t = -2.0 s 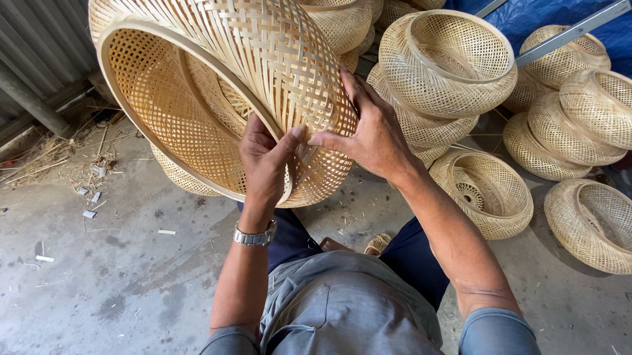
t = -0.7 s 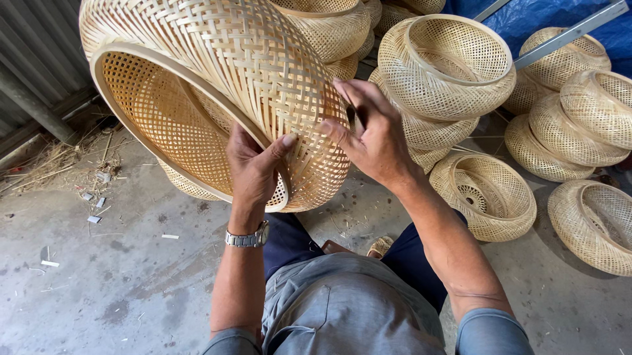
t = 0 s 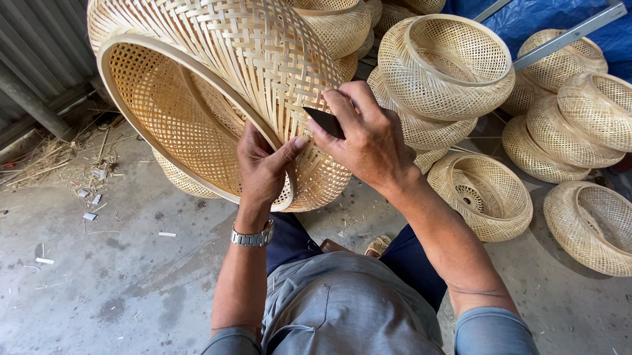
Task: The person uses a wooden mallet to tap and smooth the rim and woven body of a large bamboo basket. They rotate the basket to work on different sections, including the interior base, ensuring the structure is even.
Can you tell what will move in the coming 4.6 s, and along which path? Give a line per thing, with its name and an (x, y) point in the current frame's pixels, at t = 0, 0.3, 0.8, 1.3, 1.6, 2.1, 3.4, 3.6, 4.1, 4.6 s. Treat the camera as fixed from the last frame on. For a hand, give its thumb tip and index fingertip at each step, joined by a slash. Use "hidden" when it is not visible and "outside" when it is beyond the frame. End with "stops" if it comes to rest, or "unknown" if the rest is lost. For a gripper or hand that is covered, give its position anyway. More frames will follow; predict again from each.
large woven bamboo basket: (222, 94) (224, 93) (235, 93) (233, 93) (228, 97) (225, 97) (225, 100) (232, 103) (264, 78) (282, 97)
wooden-handled knife: (341, 130) (365, 104) (380, 140) (355, 122) (339, 110) (369, 126) (368, 92) (376, 161) (353, 173) (376, 180)
left hand: (301, 139)/(281, 113) (301, 142)/(285, 117) (240, 112)/(247, 95) (277, 121)/(241, 83) (265, 117)/(227, 85) (267, 123)/(229, 91) (245, 121)/(217, 89) (219, 101)/(215, 77) (221, 106)/(228, 72) (273, 142)/(265, 114)
right hand: (309, 124)/(327, 93) (315, 130)/(344, 62) (319, 139)/(338, 68) (315, 145)/(334, 81) (328, 123)/(327, 73) (305, 125)/(294, 58) (348, 88)/(353, 63) (336, 112)/(329, 113) (327, 155)/(326, 133) (358, 151)/(352, 130)

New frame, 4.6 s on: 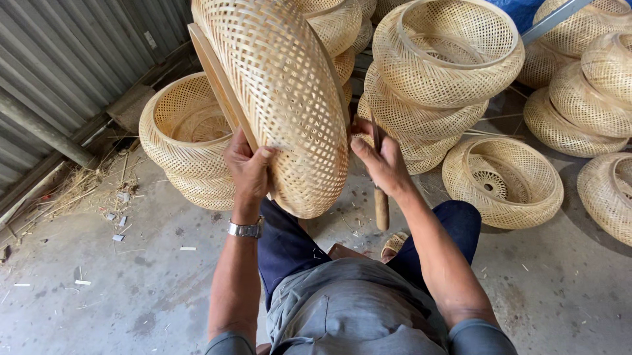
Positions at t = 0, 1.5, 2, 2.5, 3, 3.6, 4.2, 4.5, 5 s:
large woven bamboo basket: (275, 99) (340, 199) (347, 215) (349, 213) (353, 149) (308, 78) (279, 81) (277, 81) (252, 86)
wooden-handled knife: (379, 173) (396, 242) (396, 247) (400, 240) (431, 252) (394, 232) (388, 164) (387, 163) (384, 130)
left hand: (270, 145)/(261, 117) (330, 216)/(340, 220) (330, 212)/(338, 226) (325, 186)/(335, 194) (341, 149)/(351, 151) (300, 94)/(314, 112) (296, 121)/(309, 139) (294, 120)/(309, 143) (306, 126)/(323, 121)
right hand: (356, 145)/(351, 124) (353, 215)/(385, 180) (357, 223)/(387, 192) (364, 221)/(394, 192) (430, 210)/(419, 212) (387, 203)/(376, 199) (384, 137)/(380, 112) (348, 153)/(370, 101) (369, 135)/(383, 93)

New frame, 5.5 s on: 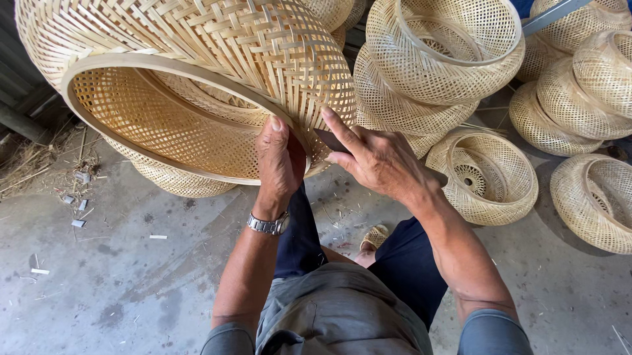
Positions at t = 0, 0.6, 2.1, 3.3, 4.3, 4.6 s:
large woven bamboo basket: (190, 74) (189, 75) (195, 71) (196, 79) (256, 74) (255, 77)
wooden-handled knife: (377, 158) hidden (401, 137) (399, 107) (438, 106) (415, 60)
left hand: (274, 120)/(297, 106) (275, 125)/(297, 112) (275, 126)/(297, 112) (249, 133)/(258, 99) (257, 80)/(258, 65) (272, 89)/(275, 73)
right hand: (331, 163)/(328, 109) (328, 138)/(317, 107) (346, 138)/(319, 118) (336, 125)/(349, 10) (382, 99)/(418, 15) (355, 92)/outside

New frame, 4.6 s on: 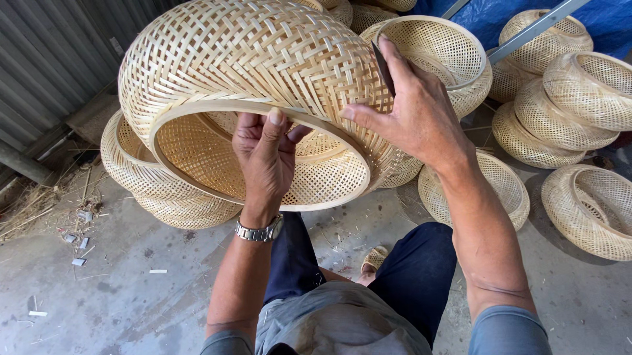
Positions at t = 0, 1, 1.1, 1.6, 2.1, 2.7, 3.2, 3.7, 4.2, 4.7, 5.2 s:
large woven bamboo basket: (259, 104) (278, 101) (283, 101) (286, 99) (227, 104) (233, 112) (235, 111) (234, 105) (221, 114) (224, 113) (226, 115)
wooden-handled knife: (393, 87) (420, 105) (423, 106) (423, 146) (404, 176) (397, 158) (388, 146) (391, 178) (399, 133) (413, 118) (401, 100)
left hand: (274, 113)/(275, 101) (216, 95)/(237, 98) (199, 92)/(227, 94) (221, 58)/(230, 54) (185, 78)/(189, 78) (180, 89)/(185, 73) (185, 93)/(192, 74) (225, 71)/(227, 77) (281, 139)/(284, 132) (311, 147)/(314, 143) (314, 146)/(318, 143)
right hand: (344, 114)/(383, 39) (365, 120)/(407, 47) (368, 120)/(410, 50) (373, 123)/(423, 65) (386, 133)/(368, 105) (349, 124)/(339, 82) (361, 104)/(352, 86) (373, 128)/(363, 111) (353, 94)/(338, 52) (338, 77)/(315, 37) (347, 57)/(331, 25)

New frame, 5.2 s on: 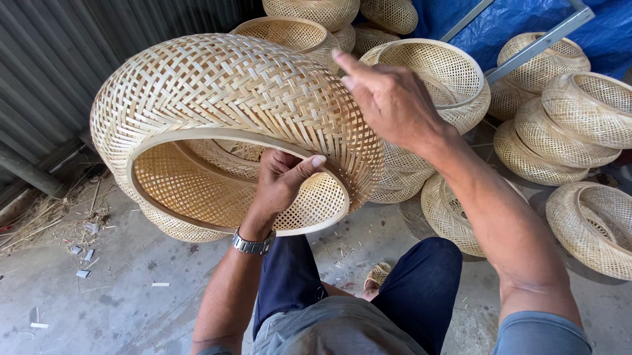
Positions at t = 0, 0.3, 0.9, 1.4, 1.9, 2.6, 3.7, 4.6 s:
large woven bamboo basket: (237, 131) (235, 134) (253, 130) (275, 124) (311, 125) (357, 145) (328, 150) (327, 147)
wooden-handled knife: (401, 118) (395, 110) (389, 96) (435, 128) (458, 156) (474, 218) (397, 278) (379, 286)
left hand: (319, 161)/(322, 158) (328, 154)/(332, 148) (376, 142)/(377, 137) (262, 140)/(251, 106) (267, 149)/(272, 129) (350, 129)/(357, 126) (390, 166)/(397, 165) (375, 136)/(381, 136)
right hand: (351, 80)/(336, 51) (351, 91)/(359, 60) (346, 130)/(358, 50) (388, 121)/(392, 63) (428, 139)/(436, 94) (456, 192)/(470, 161) (387, 243)/(387, 236) (379, 246)/(373, 249)

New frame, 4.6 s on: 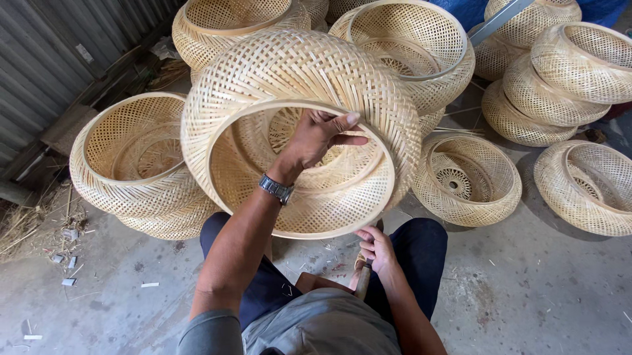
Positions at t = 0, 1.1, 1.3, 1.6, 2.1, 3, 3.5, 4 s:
large woven bamboo basket: (301, 133) (311, 119) (301, 123) (327, 120) (321, 131) (290, 142) (253, 141) (252, 143)
wooden-handled knife: (369, 264) hidden hidden (431, 207) (433, 210) (433, 186) (416, 168) (417, 167)
left hand: (352, 117)/(359, 115) (213, 168)/(250, 155) (208, 187)/(232, 172) (222, 195)/(243, 180) (227, 196)/(246, 182) (229, 206)/(248, 191) stops
right hand: (367, 225)/(362, 229) (405, 164)/(391, 154) (425, 157)/(410, 148) (468, 138)/(444, 123) (460, 145)/(436, 132) (437, 133)/(423, 142) (407, 108)/(399, 120) (406, 113)/(397, 124)

